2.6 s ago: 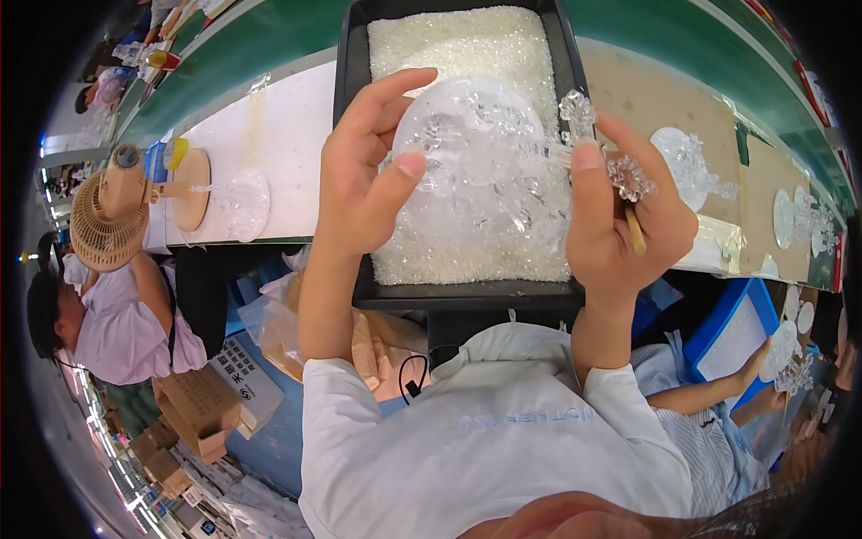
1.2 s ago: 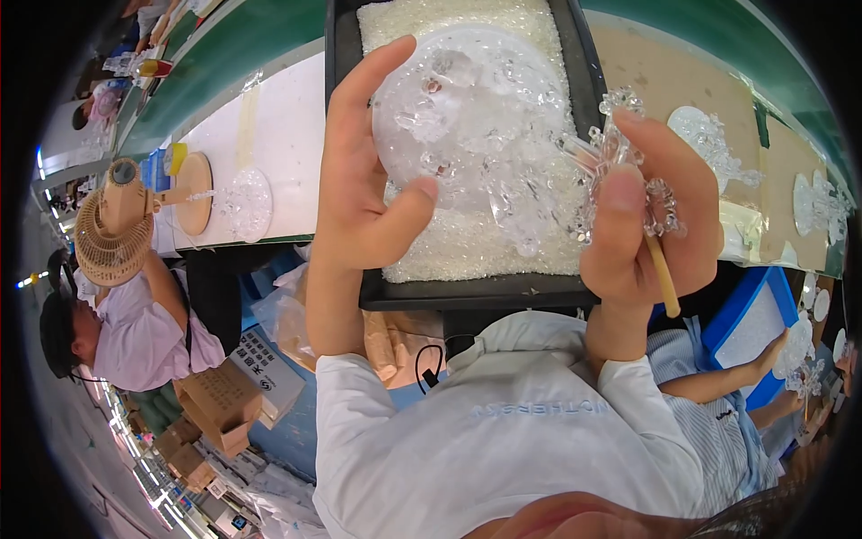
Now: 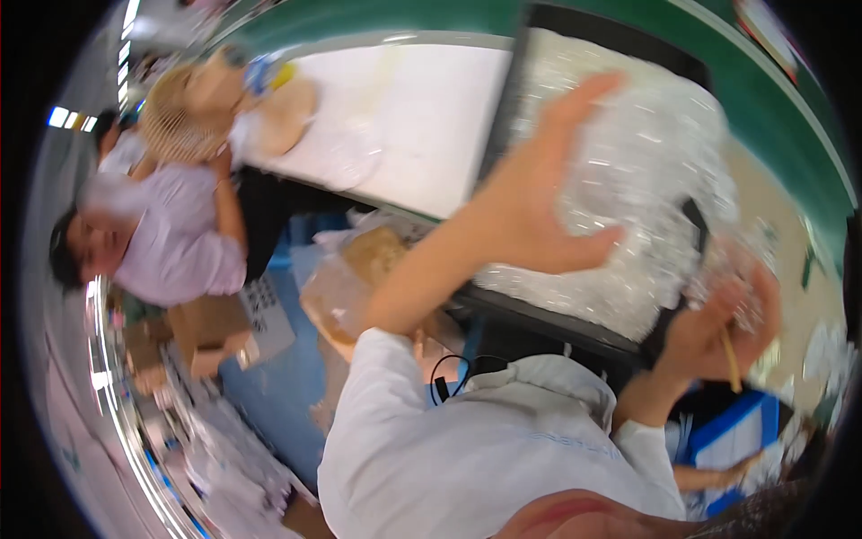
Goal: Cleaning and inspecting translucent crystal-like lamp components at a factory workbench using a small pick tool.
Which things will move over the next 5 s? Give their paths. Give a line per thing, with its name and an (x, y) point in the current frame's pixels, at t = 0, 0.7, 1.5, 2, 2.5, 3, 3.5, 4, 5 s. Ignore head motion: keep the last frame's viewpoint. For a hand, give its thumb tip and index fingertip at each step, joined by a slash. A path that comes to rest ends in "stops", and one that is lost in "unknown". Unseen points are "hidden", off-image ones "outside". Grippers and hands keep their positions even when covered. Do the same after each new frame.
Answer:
clear crystal ornament on round base: (646, 175) (624, 113) (607, 126) (640, 136) (799, 180) (786, 202) stops
clear crystal ornament on round base: (345, 152) (345, 152) (345, 152) (345, 152) (345, 152) (362, 135) (645, 137) (622, 164) (604, 162)
thin wooden pick tool: (730, 357) (672, 386) (654, 399) (666, 355) (809, 257) hidden (821, 229) (736, 277) (714, 276)
left hand: (607, 227)/(605, 78) (602, 180)/(512, 62) (595, 177)/(509, 67) (602, 178)/(549, 64) (383, 168)/(383, 157) (361, 127)/(331, 100) (717, 145)/(711, 45) (574, 190)/(553, 66) (550, 196)/(549, 105)
right hand: (735, 290)/(759, 266) (670, 300)/(705, 286) (665, 292)/(688, 274) (678, 282)/(681, 273) (833, 194)/(836, 190) unknown

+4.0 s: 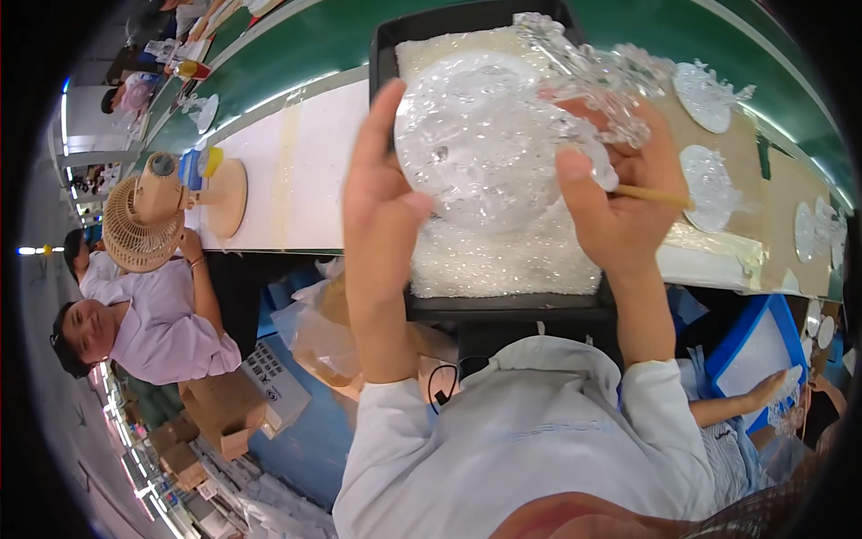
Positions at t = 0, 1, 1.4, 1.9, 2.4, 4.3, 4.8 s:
clear crystal ornament on round base: (488, 139) (474, 143) (473, 127) (474, 140) (471, 142) (498, 138) (491, 141)
thin wooden pick tool: (644, 194) (616, 204) (622, 213) (620, 245) (599, 267) (579, 264) (554, 289)
left hand: (428, 187)/(384, 87) (429, 198)/(396, 120) (437, 179)/(411, 132) (429, 178)/(424, 172) (422, 178)/(423, 172) (446, 175)/(434, 124) (444, 171)/(432, 131)
right hand: (548, 155)/(597, 88) (554, 166)/(562, 123) (564, 157)/(548, 118) (565, 175)/(538, 140) (542, 191)/(528, 151) (544, 189)/(532, 153) (537, 215)/(514, 184)

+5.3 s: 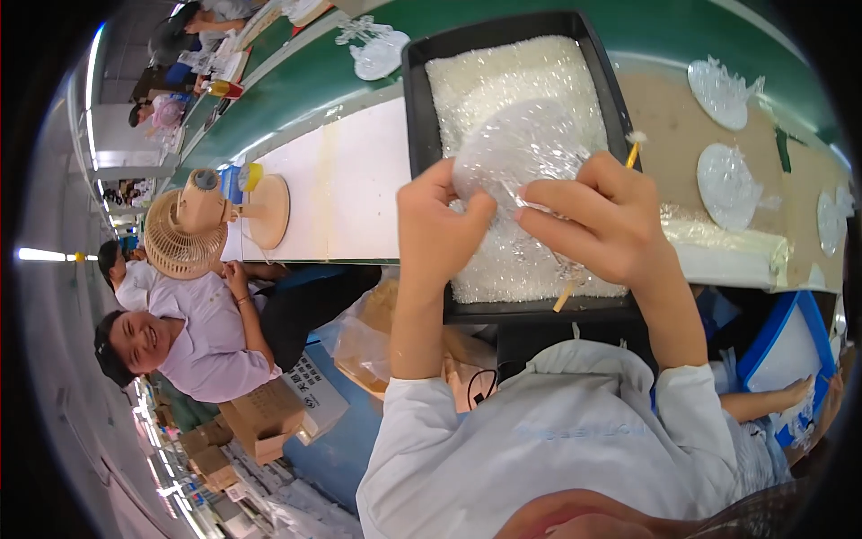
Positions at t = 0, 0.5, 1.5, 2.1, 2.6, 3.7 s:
clear crystal ornament on round base: (519, 162) (509, 166) (696, 183) (321, 250) (378, 231) (378, 231)
clear crystal ornament on round base: (379, 53) (398, 50) (530, 109) (514, 96) (551, 106) (558, 131)
thin wooden pick tool: (567, 291) (571, 253) (744, 140) hidden hidden hidden
left hand: (485, 191)/(483, 169) (381, 19)/outside (523, 56)/(522, 33) (571, 222)/(570, 175) (553, 204)/(562, 171) (501, 128)/(499, 107)
right hand: (559, 234)/(535, 212) (560, 201)/(541, 185) (733, 147)/(742, 132) (316, 162)/(311, 151) (527, 75)/(534, 55) (578, 118)/(539, 83)

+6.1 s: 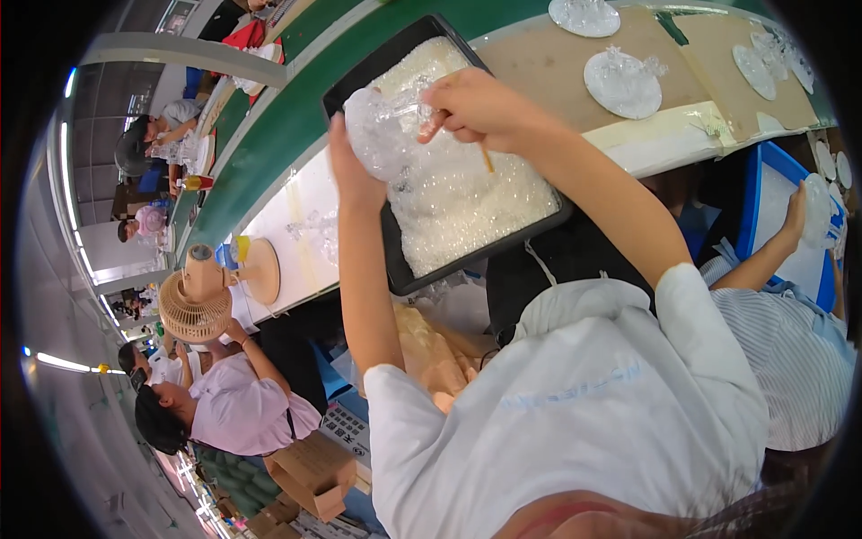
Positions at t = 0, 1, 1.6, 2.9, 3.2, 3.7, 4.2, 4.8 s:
clear crystal ornament on round base: (323, 234) (323, 234) (323, 234) (384, 202) (410, 162) (404, 144) (406, 148) (398, 144)
clear crystal ornament on round base: (381, 131) (361, 142) (401, 85) (706, 77) stops
thin wooden pick tool: (485, 155) hidden hidden (444, 145) (475, 98) (498, 134) (492, 143) (483, 218)
left hand: (340, 118)/(355, 99) (304, 141)/(349, 95) (301, 147)/(321, 118) (376, 161)/(375, 143) (349, 140)/(319, 102) (399, 185)/(340, 139) (395, 192)/(342, 148) (395, 183)/(341, 150)
right hand: (423, 99)/(426, 110) (394, 145)/(400, 136) (433, 61)/(449, 55) (396, 162)/(372, 129) (430, 106)/(425, 93) (446, 116)/(429, 78) (452, 122)/(425, 88) (451, 159)/(413, 146)

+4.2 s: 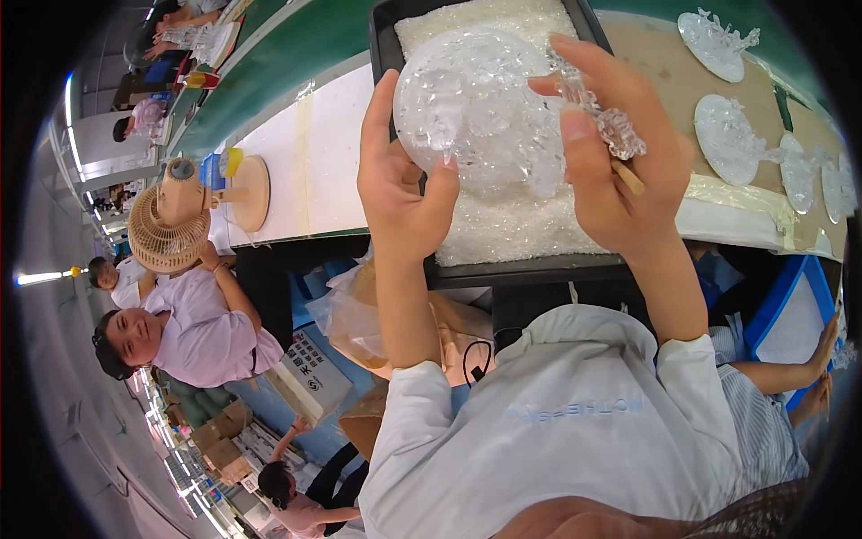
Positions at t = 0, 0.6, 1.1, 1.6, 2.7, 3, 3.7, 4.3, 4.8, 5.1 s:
clear crystal ornament on round base: (481, 110) (470, 100) (458, 108) (468, 101) (476, 106) (480, 99) (486, 89) stops
thin wooden pick tool: (625, 175) (584, 279) (561, 326) (603, 279) (676, 242) (677, 108) (662, 123) (674, 187) (660, 215) (653, 220)
left hand: (445, 163)/(387, 82) (450, 152)/(385, 85) (438, 160)/(371, 94) (451, 146)/(382, 83) (469, 178)/(363, 88) (460, 164)/(376, 64) (454, 137)/(395, 56) (446, 152)/(388, 71) stops
right hand: (579, 115)/(560, 51) (558, 166)/(521, 132) (525, 210)/(506, 195) (553, 180)/(537, 149) (619, 155)/(616, 118) (604, 69)/(593, 52) (593, 81)/(586, 67) (608, 118)/(594, 90) (610, 139)/(595, 105) (602, 138)/(587, 104)

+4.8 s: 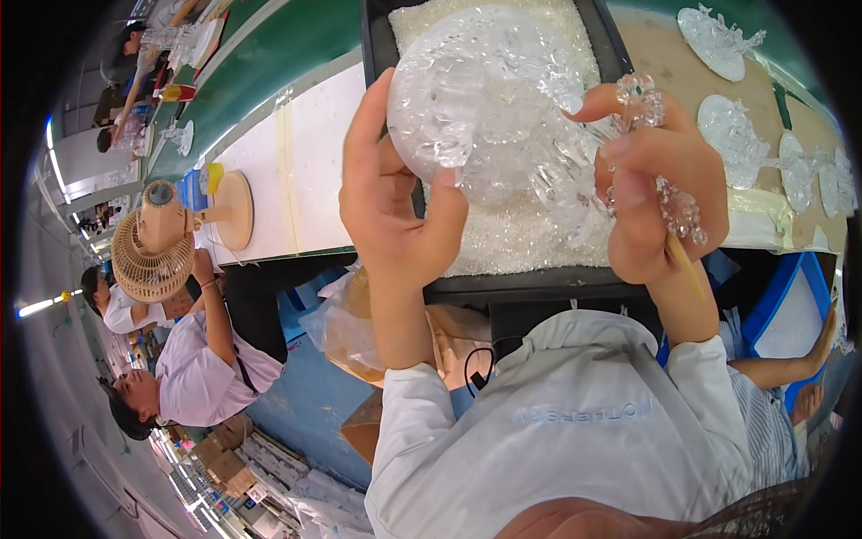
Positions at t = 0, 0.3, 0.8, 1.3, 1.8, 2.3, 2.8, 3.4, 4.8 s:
clear crystal ornament on round base: (488, 108) (488, 107) (485, 112) (486, 137) (491, 151) (482, 147) (467, 137) (461, 137) (484, 144)
thin wooden pick tool: (681, 261) (675, 267) (687, 254) (682, 269) (663, 309) (634, 311) (581, 289) (622, 276) (609, 319)
left hand: (443, 170)/(375, 85) (444, 169)/(378, 84) (443, 171)/(386, 91) (425, 180)/(402, 123) (431, 182)/(423, 139) (417, 189)/(403, 143) (420, 181)/(386, 128) (439, 195)/(397, 140) (470, 208)/(441, 213)
right hand: (633, 173)/(618, 135) (623, 172)/(609, 133) (631, 157)/(608, 121) (629, 178)/(601, 156) (587, 231)/(579, 207) (581, 228)/(571, 192) (546, 220)/(508, 186) (556, 212)/(525, 173) (561, 221)/(543, 223)

